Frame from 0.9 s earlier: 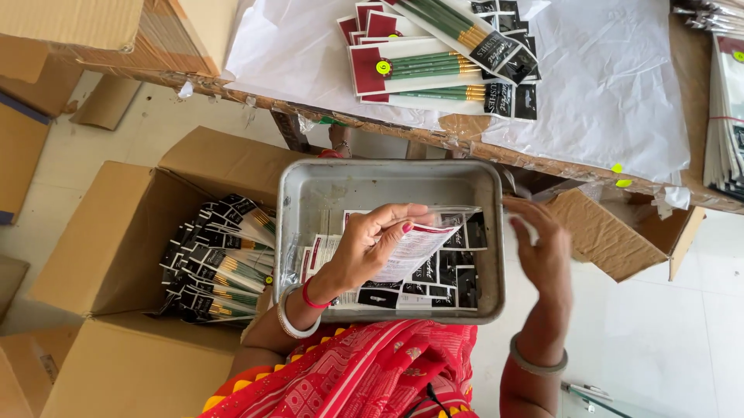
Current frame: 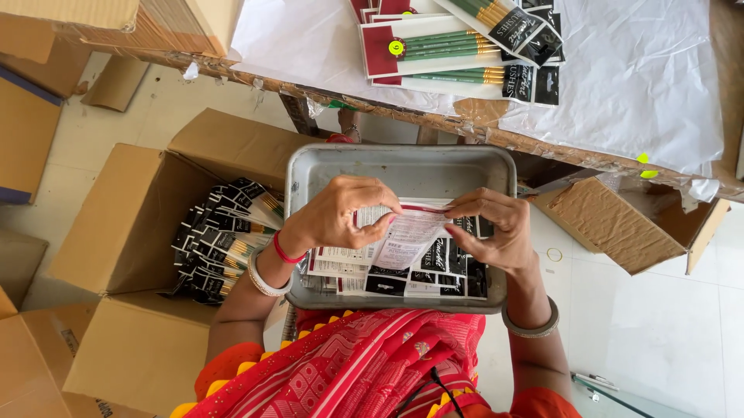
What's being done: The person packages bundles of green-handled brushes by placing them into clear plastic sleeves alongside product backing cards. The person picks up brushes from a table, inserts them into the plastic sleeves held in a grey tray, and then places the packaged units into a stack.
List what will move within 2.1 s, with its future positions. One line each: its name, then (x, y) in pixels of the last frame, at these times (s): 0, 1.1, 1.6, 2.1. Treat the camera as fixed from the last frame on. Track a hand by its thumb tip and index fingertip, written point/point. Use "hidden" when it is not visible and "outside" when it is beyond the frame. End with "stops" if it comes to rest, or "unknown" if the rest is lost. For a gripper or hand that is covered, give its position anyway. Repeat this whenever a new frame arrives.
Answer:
brush pack in clear plastic sleeve: (412, 236) (459, 54) stops
brush pack in clear plastic sleeve: hidden (428, 210) (429, 237) (431, 237)
left hand: (392, 221)/(396, 212) (312, 197)/(321, 201) (351, 215)/(366, 186) (422, 212)/(435, 204)
right hand: (454, 222)/(453, 214) (420, 217)/(421, 184) (414, 256)/(416, 242) (438, 241)/(455, 224)

